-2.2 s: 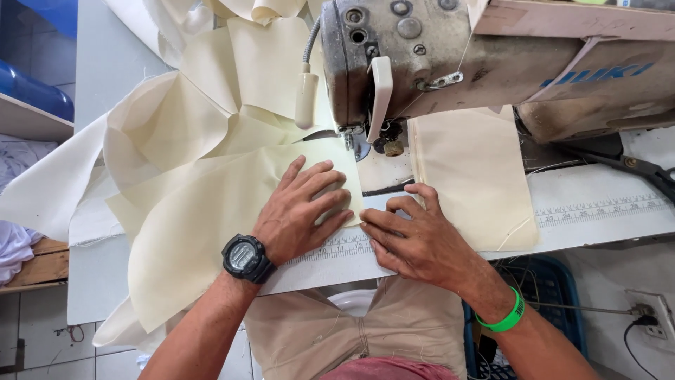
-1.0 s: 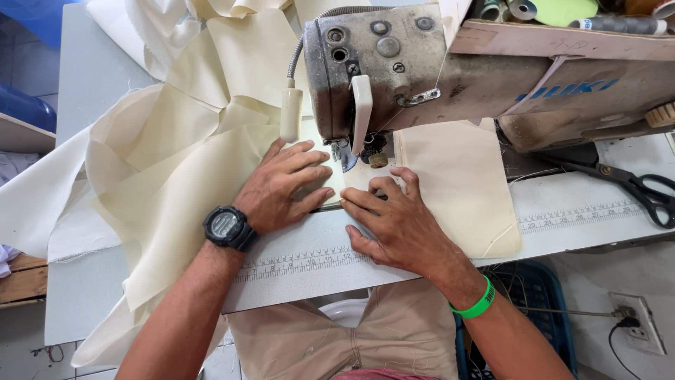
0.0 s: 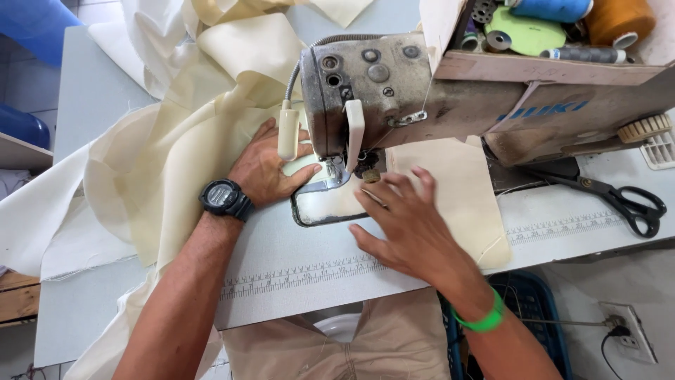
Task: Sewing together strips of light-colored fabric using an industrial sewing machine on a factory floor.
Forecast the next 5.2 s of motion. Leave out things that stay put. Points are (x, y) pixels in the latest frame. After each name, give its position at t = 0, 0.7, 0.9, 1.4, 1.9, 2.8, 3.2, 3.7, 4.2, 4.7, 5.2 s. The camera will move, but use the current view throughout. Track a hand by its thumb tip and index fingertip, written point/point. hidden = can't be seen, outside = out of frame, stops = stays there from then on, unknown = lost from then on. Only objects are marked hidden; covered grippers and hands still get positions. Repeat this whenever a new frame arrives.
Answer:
cream fabric strip: (211, 142) (211, 141) (211, 138) (210, 137) (222, 145) (213, 157) (213, 157) (213, 157) (213, 159) (187, 171) (274, 174)
cream fabric strip: (456, 195) (456, 195) (456, 195) (456, 195) (456, 195) (462, 200) (388, 300) (255, 286) (243, 278) (238, 279) (246, 296)
left hand: (319, 164)/(316, 151) (312, 157)/(314, 151) (311, 155)/(314, 151) (294, 147)/(293, 122) (165, 222)/(157, 229) (180, 204)/(151, 169) outside/(394, 372) (155, 277)/(139, 272) (172, 164)/(144, 122) (93, 191)/(78, 150) (278, 253)/(301, 230)
right hand: (356, 224)/(358, 191) (529, 177)/(582, 145) (522, 187)/(563, 159) (516, 219)/(540, 184) (481, 237)/(502, 228) (527, 221)/(533, 210) outside (365, 203)/(352, 194) (324, 249)/(323, 240) (320, 258)/(322, 236) (346, 255)/(339, 236)

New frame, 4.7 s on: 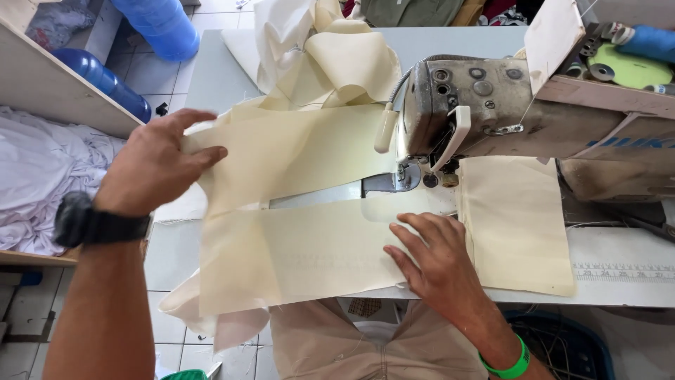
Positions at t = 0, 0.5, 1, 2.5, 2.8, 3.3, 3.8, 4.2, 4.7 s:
cream fabric strip: (295, 153) (361, 168) (369, 165) (372, 169) (373, 166) (361, 162) (347, 142) stops
cream fabric strip: (316, 251) (322, 266) (318, 256) (306, 246) (307, 244) (301, 238) (284, 223) stops
left hand: (226, 157)/(219, 124) (360, 233)/(381, 218) (398, 202)/(375, 210) (418, 201)/(407, 205) (420, 199)/(405, 208) (429, 213)/(413, 194) (409, 194)/(395, 175) stops
right hand: (387, 250)/(393, 230) (410, 253)/(405, 235) (416, 255)/(427, 232) (442, 250)/(435, 247) (442, 252)/(439, 244) (419, 253)/(420, 240) (398, 235)/(402, 221) stops

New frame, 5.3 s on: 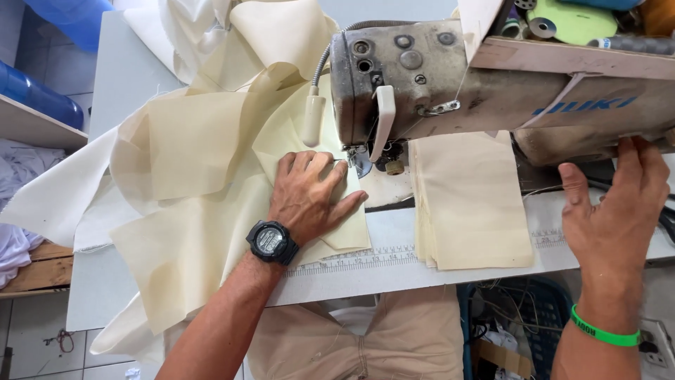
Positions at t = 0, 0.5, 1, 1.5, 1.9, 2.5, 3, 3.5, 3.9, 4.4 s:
cream fabric strip: (285, 135) (280, 133) (298, 157) (300, 156) (300, 153) (304, 157) (301, 160) (299, 160) (289, 154) (287, 142)
left hand: (366, 193)/(341, 169) (363, 197)/(341, 167) (351, 247)/(355, 236) (342, 239)/(348, 235) (343, 240)/(353, 226) (348, 245)/(346, 241) (357, 244)/(357, 240) (362, 236)/(363, 227) (351, 227)/(354, 208) (351, 215)/(348, 205)
right hand: (562, 167)/(628, 138) (530, 200)/(586, 171) (378, 253)/(376, 241) (371, 262)/(368, 240) (371, 263)/(369, 244) (372, 263)/(368, 241) (371, 265)/(369, 242) (371, 264)/(367, 244) (356, 267)/(356, 243) (357, 250)/(358, 233)

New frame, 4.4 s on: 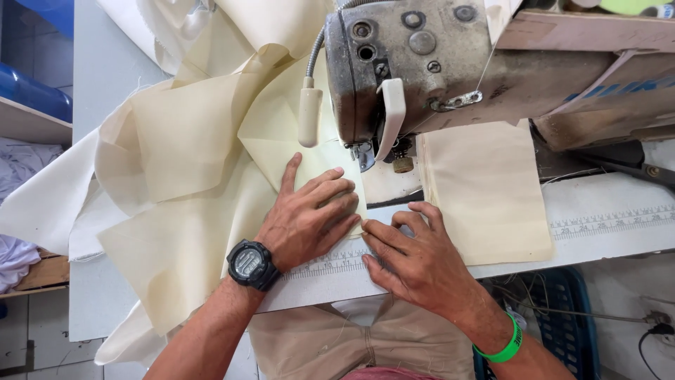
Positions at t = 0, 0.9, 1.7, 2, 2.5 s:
cream fabric strip: (283, 137) (274, 108) (270, 82) (266, 76) (262, 73)
cream fabric strip: (219, 232) (207, 202) (205, 167) (198, 165) (200, 161)
left hand: (356, 214)/(353, 203) (350, 177)/(349, 161) (339, 145)/(343, 130) (336, 138)/(339, 125) (333, 135)/(334, 123)
right hand: (364, 253)/(365, 234) (355, 222)/(358, 193) (357, 211)/(362, 173) (535, 180)/(584, 146) (566, 179)/(623, 149)

